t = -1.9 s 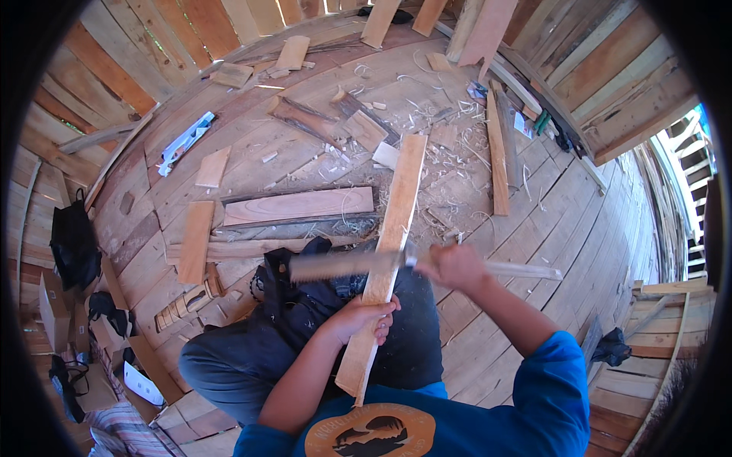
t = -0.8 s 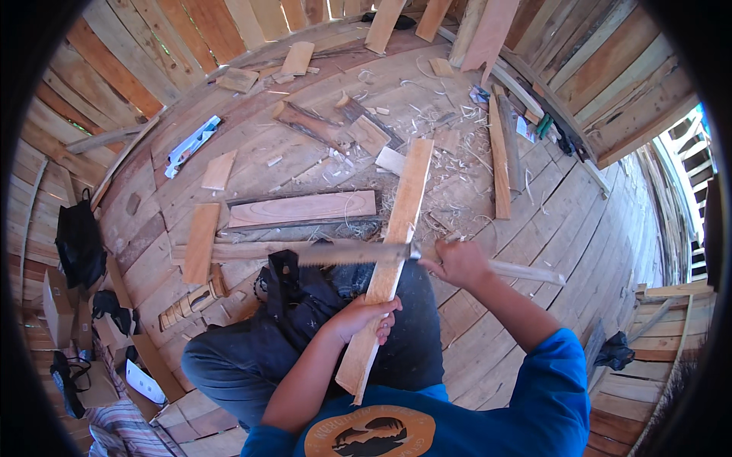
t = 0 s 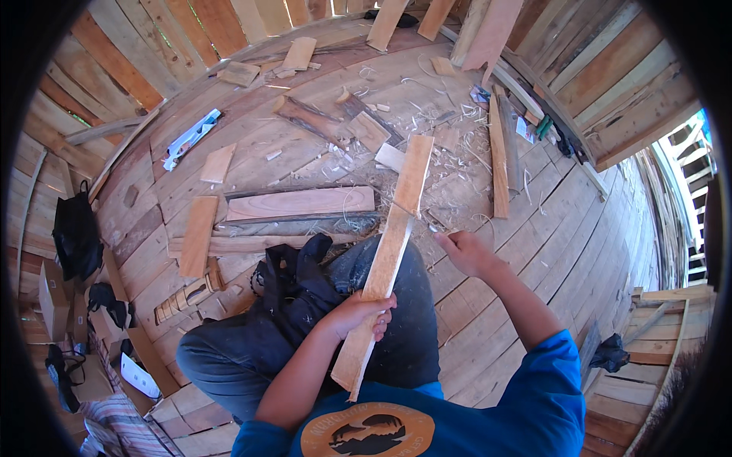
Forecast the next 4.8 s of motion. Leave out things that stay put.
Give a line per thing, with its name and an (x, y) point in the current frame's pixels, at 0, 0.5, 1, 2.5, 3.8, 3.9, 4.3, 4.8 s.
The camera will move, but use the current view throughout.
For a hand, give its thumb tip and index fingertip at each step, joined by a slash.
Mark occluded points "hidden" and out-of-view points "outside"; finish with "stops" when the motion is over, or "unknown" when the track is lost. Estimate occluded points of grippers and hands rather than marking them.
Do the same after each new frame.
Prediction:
long pale wooden plank: (388, 258) (399, 255) (393, 261) (401, 261) (400, 267) (396, 270) (406, 269) (407, 271)
hand saw with long wooden handle: (435, 228) (451, 215) (430, 245) (471, 234) (484, 230) (447, 262) (485, 235) (475, 235)
left hand: (393, 301)/(393, 307) (398, 306)/(398, 308) (395, 309)/(395, 311) (393, 316)/(388, 324) (383, 327)/(376, 307) (380, 327)/(380, 307) (389, 329)/(381, 306) (387, 330)/(371, 304)
right hand: (435, 240)/(453, 257) (456, 226)/(478, 228) (434, 250)/(457, 246) (470, 240)/(466, 264) (482, 240)/(496, 255) (443, 269)/(463, 277) (482, 243)/(500, 258) (472, 243)/(489, 259)

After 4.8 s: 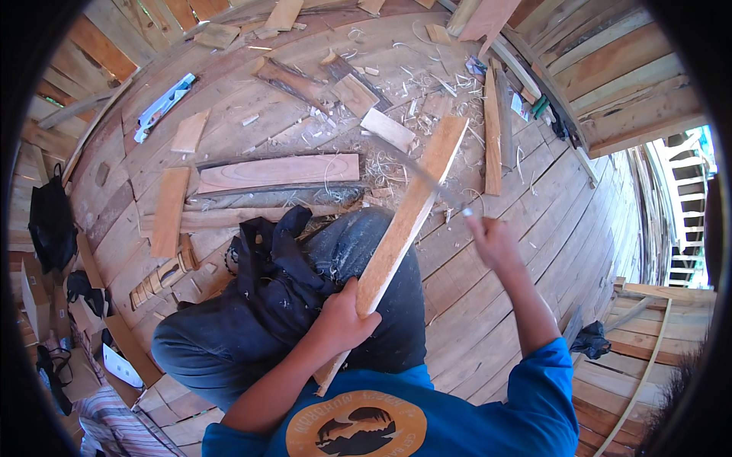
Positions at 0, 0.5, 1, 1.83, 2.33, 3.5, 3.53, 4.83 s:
long pale wooden plank: (393, 248) (386, 252) (385, 252) (382, 250) (383, 253) (380, 255) (381, 257) (390, 244)
hand saw with long wooden handle: (467, 211) (445, 235) (446, 224) (434, 217) (433, 229) (410, 240) (414, 239) (408, 263)
left hand: (372, 314)/(354, 284) (376, 311)/(356, 282) (376, 310)/(359, 280) (373, 307)/(360, 285) (373, 309)/(361, 289) (364, 311)/(369, 298) (364, 311)/(371, 296) (381, 306)/(374, 286)
right hand: (464, 220)/(481, 237) (442, 244)/(465, 244) (442, 234)/(465, 235) (430, 228)/(451, 227) (434, 231)/(453, 236) (409, 251)/(443, 253) (414, 243)/(447, 245) (410, 270)/(438, 269)

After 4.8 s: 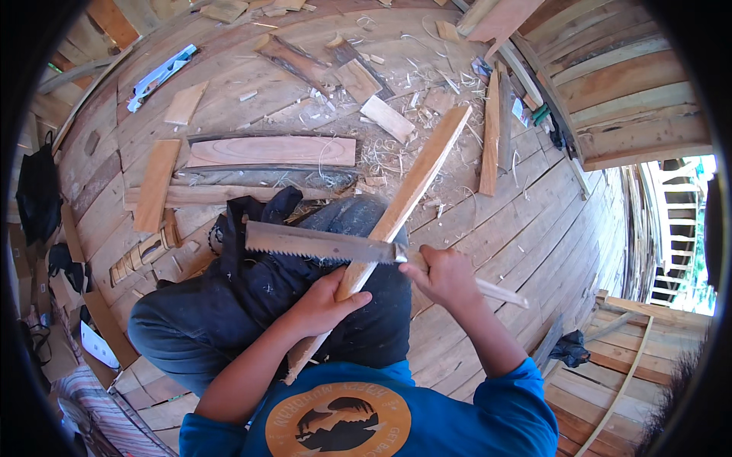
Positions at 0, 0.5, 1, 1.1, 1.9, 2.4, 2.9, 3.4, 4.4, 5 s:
long pale wooden plank: (383, 233) (383, 237) (382, 246) (381, 248) (377, 242) (370, 239) (370, 241) (370, 248) (372, 256) (375, 249)
hand saw with long wooden handle: (399, 254) (401, 256) (416, 238) (425, 232) (410, 235) (399, 234) (393, 239) (399, 238) (387, 248) (418, 222)
left hand: (369, 296)/(362, 275) (370, 302)/(355, 274) (370, 304)/(350, 281) (369, 303)/(349, 280) (364, 305)/(336, 274) (347, 302)/(346, 275) (345, 295)/(347, 290) (347, 289)/(340, 274) (351, 295)/(340, 279) (350, 294)/(342, 281)
right hand: (402, 262)/(429, 263) (405, 269)/(434, 268) (422, 241)/(444, 245) (425, 234)/(443, 240) (408, 243)/(407, 263) (397, 245)/(402, 262) (391, 251)/(402, 267) (399, 247)/(428, 253) (396, 253)/(427, 253) (417, 230)/(444, 228)

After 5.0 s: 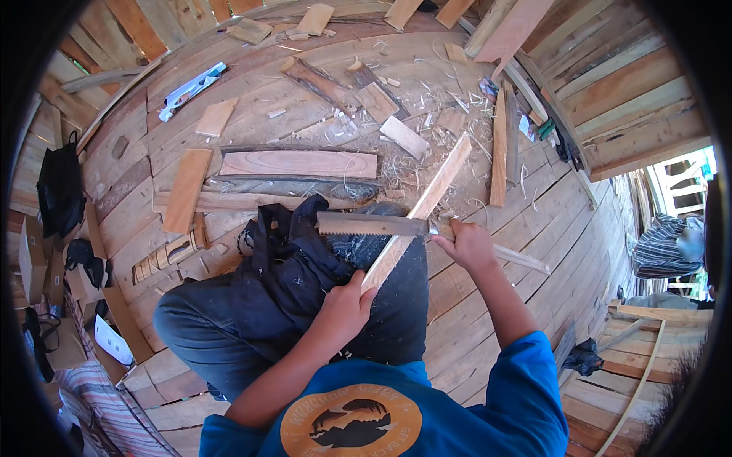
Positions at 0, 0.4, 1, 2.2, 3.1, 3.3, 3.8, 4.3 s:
long pale wooden plank: (395, 251) (392, 249) (394, 247) (380, 234) (377, 231) (375, 235) (372, 249) (369, 246)
hand saw with long wooden handle: (432, 228) (417, 231) (466, 167) (422, 184) (449, 162) (413, 191) (423, 241) (444, 198)
left hand: (372, 292)/(364, 281) (368, 292)/(359, 284) (369, 293)/(359, 283) (357, 292)/(349, 284) (351, 296)/(344, 291) (351, 301)/(344, 294) (349, 309)/(338, 293) (343, 318)/(334, 300)
right hand: (431, 235)/(456, 234) (418, 240)/(444, 236) (457, 183)/(477, 196) (418, 195)/(444, 197) (446, 170)/(465, 187) (416, 199)/(436, 211) (427, 246)/(450, 252) (438, 212)/(458, 220)

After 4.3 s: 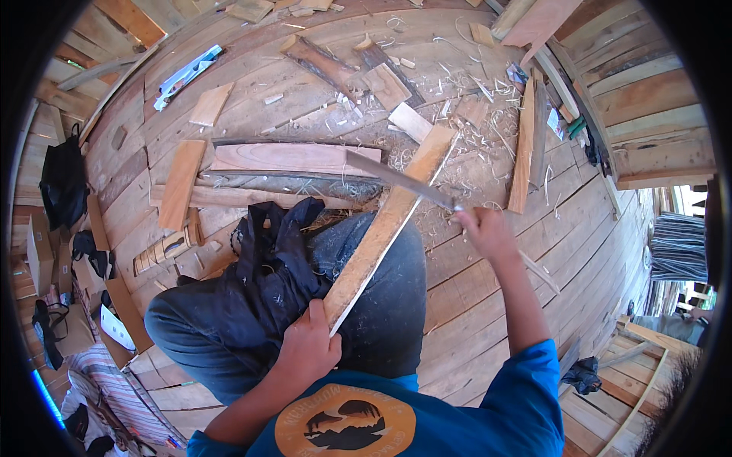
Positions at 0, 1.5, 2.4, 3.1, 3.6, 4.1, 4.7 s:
long pale wooden plank: (365, 258) (362, 247) stops
hand saw with long wooden handle: (456, 207) (409, 229) (412, 231) (410, 225) (443, 175) (446, 166) (454, 153)
right hand: (448, 224)/(470, 232) (416, 233)/(446, 226) (428, 271)/(433, 227) (429, 244)/(438, 238) (450, 215)/(470, 215) (457, 194)/(475, 198) (464, 176)/(482, 184)

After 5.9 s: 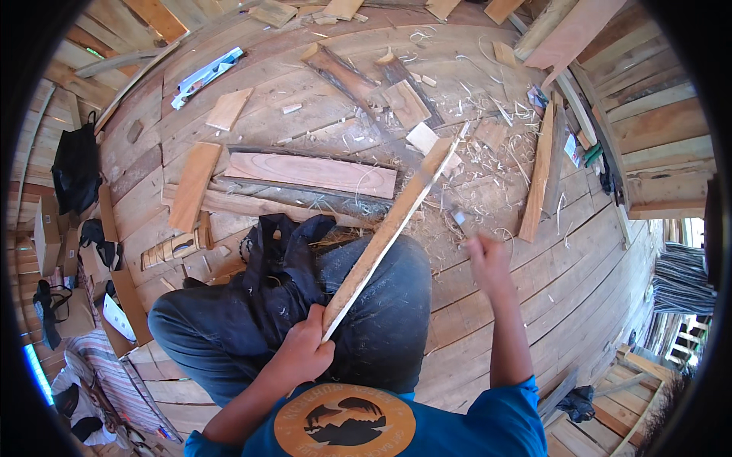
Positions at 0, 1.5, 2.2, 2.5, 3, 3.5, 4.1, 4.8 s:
long pale wooden plank: (368, 259) (314, 171) (284, 141) (277, 169) (269, 181) (252, 185) (202, 196) (237, 302)
hand saw with long wooden handle: (457, 217) (409, 204) (389, 190) (391, 195) (380, 198) (378, 199) (439, 177) (336, 224)
left hand: (326, 339)/(324, 319) (320, 276)/(331, 263) (293, 239)/(308, 233) (289, 239)/(304, 238) (289, 230)/(299, 233) (273, 225)/(286, 229) (262, 227)/(277, 223) (320, 292)/(321, 273)
right hand: (466, 239)/(474, 253) (412, 230)/(411, 247) (388, 222)/(406, 228) (389, 223)/(408, 229) (383, 227)/(405, 227) (379, 229)/(404, 226) (428, 211)/(425, 228) (330, 275)/(342, 264)

